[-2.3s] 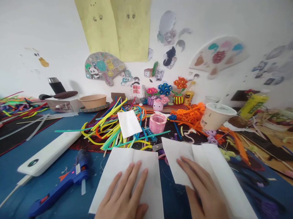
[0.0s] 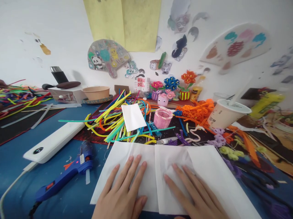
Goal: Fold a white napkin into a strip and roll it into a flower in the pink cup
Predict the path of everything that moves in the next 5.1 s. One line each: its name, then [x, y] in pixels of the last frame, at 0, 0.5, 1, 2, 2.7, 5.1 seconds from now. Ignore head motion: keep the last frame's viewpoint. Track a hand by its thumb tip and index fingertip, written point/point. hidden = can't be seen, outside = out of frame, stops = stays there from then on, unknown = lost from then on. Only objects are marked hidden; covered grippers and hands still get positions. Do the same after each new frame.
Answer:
left hand: [135, 187]/[147, 164] [135, 188]/[146, 165] [136, 188]/[147, 165] [168, 171]/[159, 149] [167, 179]/[163, 153] [165, 211]/[159, 181]
right hand: [170, 218]/[166, 177] [171, 215]/[167, 178] [171, 216]/[167, 178] [170, 211]/[167, 177] [171, 209]/[167, 177] [215, 188]/[232, 169]

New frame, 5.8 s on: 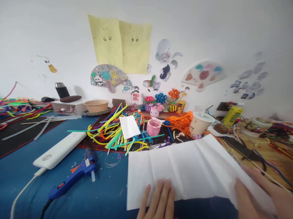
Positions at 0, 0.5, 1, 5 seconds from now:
long white napkin strip: [192, 177] [195, 175] [191, 171] [197, 170]
white napkin sheet: [152, 178] [160, 177] [157, 172] [162, 164]
folded white napkin: [130, 127] [130, 127] [128, 123] [134, 168]
left hand: [177, 216]/[174, 191] [131, 142]/[134, 139] [135, 131]/[137, 134] [125, 181]/[133, 166]

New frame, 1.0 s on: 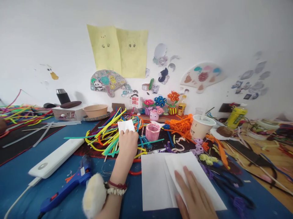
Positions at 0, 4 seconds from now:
white napkin sheet: [156, 181] [160, 173]
folded white napkin: [126, 128] [131, 177]
left hand: [133, 136]/[135, 140] [121, 192]/[130, 176]
right hand: [178, 193]/[178, 173] [166, 198]/[167, 176]

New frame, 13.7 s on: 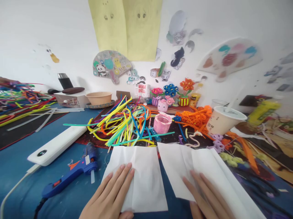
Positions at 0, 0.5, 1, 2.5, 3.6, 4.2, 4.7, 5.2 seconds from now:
folded white napkin: [134, 178] [131, 179] [130, 178] [127, 180] stops
left hand: [134, 208]/[137, 173] [133, 208]/[137, 174] [132, 209]/[137, 175] [160, 167]/[159, 150] [166, 190]/[166, 164] [162, 213]/[166, 186] unknown

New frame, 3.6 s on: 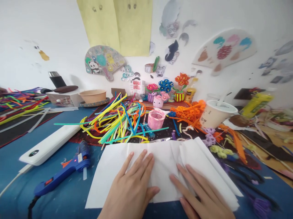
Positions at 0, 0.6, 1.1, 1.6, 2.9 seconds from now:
long white napkin strip: [205, 170] [205, 170] [205, 170] [205, 170] [222, 179]
white napkin sheet: [165, 171] [165, 171] [165, 171] [165, 171] [172, 182]
folded white napkin: [120, 175] [120, 175] [120, 175] [120, 175] [125, 168]
left hand: [156, 183]/[157, 158] [152, 204]/[157, 179] unknown
right hand: [182, 195]/[171, 177] [183, 193]/[171, 176] [183, 192]/[171, 176] [188, 194]/[175, 180] [221, 201]/[229, 177]

